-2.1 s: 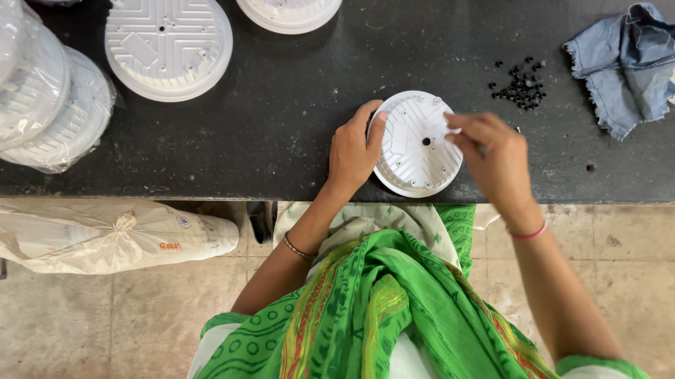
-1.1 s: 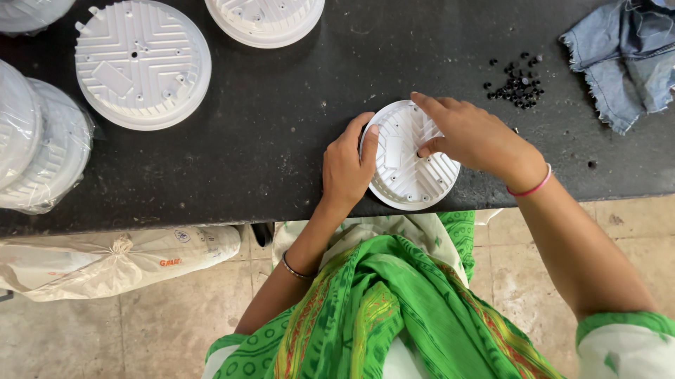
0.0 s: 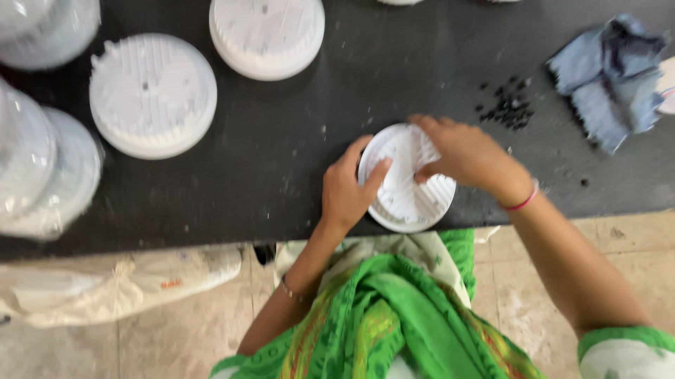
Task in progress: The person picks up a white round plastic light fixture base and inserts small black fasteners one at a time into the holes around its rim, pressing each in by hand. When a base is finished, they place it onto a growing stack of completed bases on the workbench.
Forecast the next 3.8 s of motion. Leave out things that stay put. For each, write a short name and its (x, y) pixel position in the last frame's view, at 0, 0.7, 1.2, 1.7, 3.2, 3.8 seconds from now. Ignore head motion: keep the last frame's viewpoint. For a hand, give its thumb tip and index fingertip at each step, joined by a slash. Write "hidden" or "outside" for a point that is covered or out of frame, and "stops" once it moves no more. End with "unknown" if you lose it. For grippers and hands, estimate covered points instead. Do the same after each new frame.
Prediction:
white round ribbed fixture base: (407, 178) (409, 182) (410, 185) (411, 182) outside outside
left hand: (385, 159)/(369, 137) (387, 166)/(372, 143) (387, 167)/(372, 144) (375, 153)/(382, 156) outside outside
right hand: (420, 182)/(412, 117) (417, 182)/(399, 103) (417, 177)/(425, 113) (463, 165)/(475, 134) (508, 171)/(509, 167) (501, 170)/(498, 167)

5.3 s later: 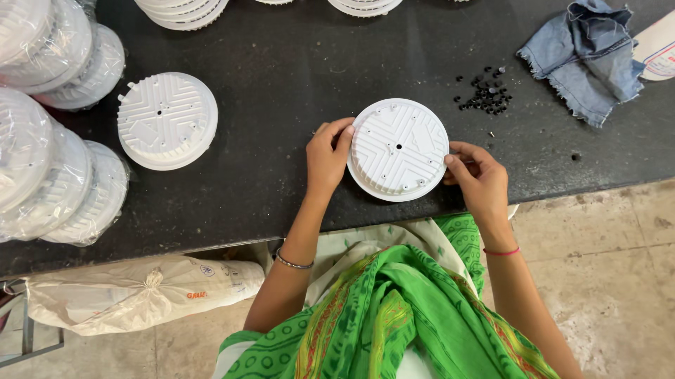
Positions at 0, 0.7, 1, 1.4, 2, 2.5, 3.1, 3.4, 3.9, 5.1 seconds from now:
small black fastener: hidden hidden hidden hidden hidden (484, 119) (477, 121) (434, 125) (395, 149) (400, 146)
right hand: (450, 157)/(449, 146) (469, 143)/(468, 138) (509, 124)/(511, 116) (494, 117)/(490, 106) (482, 115)/(483, 107) (488, 123)/(491, 116) (481, 124)/(486, 117) (445, 130)/(444, 117) (408, 153)/(403, 143) (409, 150)/(395, 96)

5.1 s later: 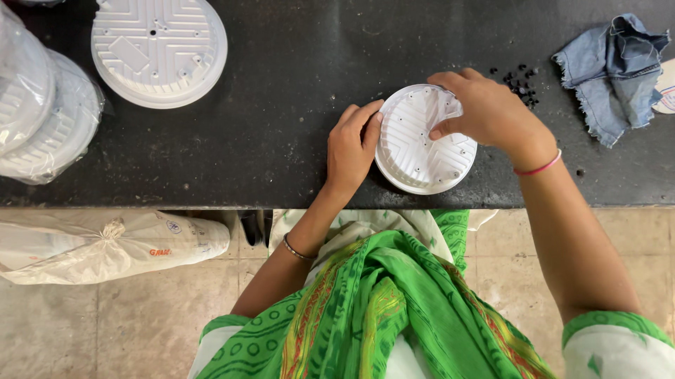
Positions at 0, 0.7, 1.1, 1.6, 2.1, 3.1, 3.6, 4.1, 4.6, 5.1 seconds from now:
small silver screw: hidden hidden (508, 138) (492, 156) (474, 176) (457, 175) (458, 176) (458, 176) (464, 173) (455, 173)
right hand: (434, 141)/(431, 79) (443, 136)/(471, 89) (515, 144)/(520, 139) (515, 136)/(519, 135) (488, 179)/(485, 169) (462, 180)/(465, 170) (463, 181)/(464, 170) (461, 182)/(465, 169) (471, 180)/(473, 169) (458, 178)/(465, 170)

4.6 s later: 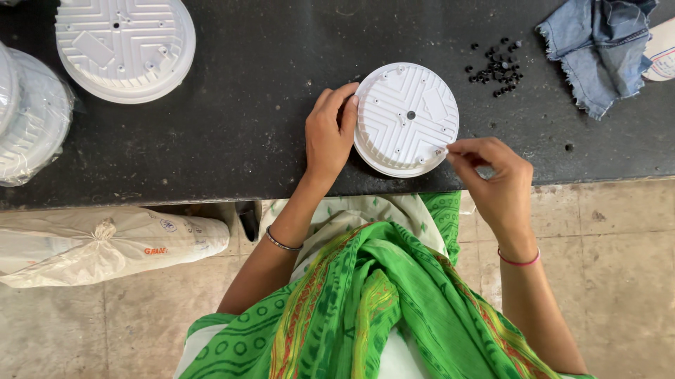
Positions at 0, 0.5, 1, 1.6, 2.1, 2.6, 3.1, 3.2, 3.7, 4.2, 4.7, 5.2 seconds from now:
small silver screw: (444, 149) (436, 150) (427, 158) (421, 159) (422, 158) (422, 158) (420, 157) (420, 158) (438, 124) (401, 66) (398, 65) (396, 64)
right hand: (452, 156)/(453, 144) (439, 155)/(446, 147) (434, 162)/(434, 155) (428, 164)/(428, 155) (429, 162)/(429, 155) (429, 162)/(429, 155) (428, 164)/(426, 155) (429, 165)/(426, 154) (442, 127)/(444, 118) (408, 67)/(407, 58) (406, 69)/(403, 58) (405, 68)/(401, 59)

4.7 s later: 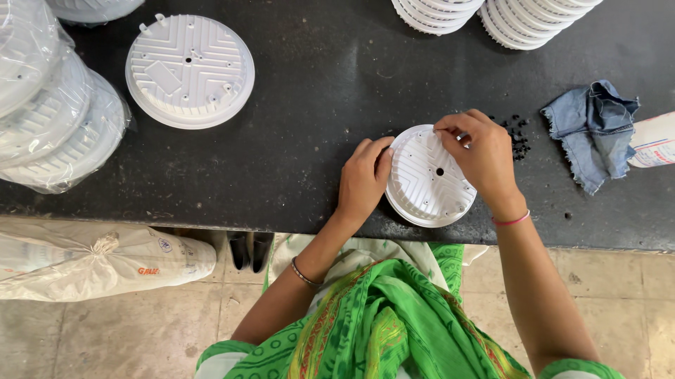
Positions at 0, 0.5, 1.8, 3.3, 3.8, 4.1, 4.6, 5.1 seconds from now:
small silver screw: (435, 131) (433, 130) (435, 130) (422, 132) (421, 134) (421, 135) (429, 137) (421, 137)
right hand: (441, 135)/(440, 126) (441, 134)/(438, 126) (442, 132)/(440, 124) (427, 137)/(426, 129) (426, 137)/(425, 129) (425, 138)/(424, 132) (434, 142)/(433, 134) (427, 140)/(426, 132)

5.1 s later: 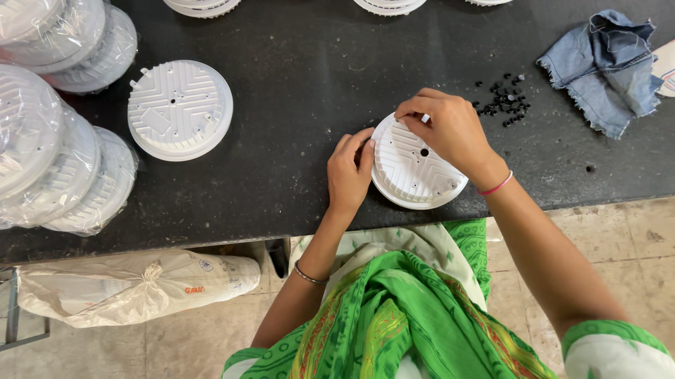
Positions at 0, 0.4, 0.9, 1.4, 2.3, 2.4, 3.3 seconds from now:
white round ribbed fixture base: (419, 159) (419, 159) (421, 159) (420, 159) (441, 167) (444, 163) (409, 115)
white round dish-shaped fixture base: hidden hidden hidden hidden (405, 143) (406, 145) (459, 172)
small black fastener: (424, 153) (424, 153) (424, 153) (424, 153) (448, 163) (455, 157) (420, 124)
small silver screw: (397, 118) (396, 119) (454, 116) (530, 149) (522, 142) stops
left hand: (371, 141)/(372, 129) (371, 141)/(372, 130) (370, 143)/(371, 133) (369, 145)/(371, 134) (400, 165)/(387, 157) (405, 165)/(391, 152) (366, 150)/(365, 135)
right hand: (404, 119)/(401, 112) (403, 119)/(398, 113) (462, 107)/(458, 102) (536, 153)/(541, 144) (488, 182)/(479, 170) (493, 178)/(482, 167) (487, 159)/(483, 152)

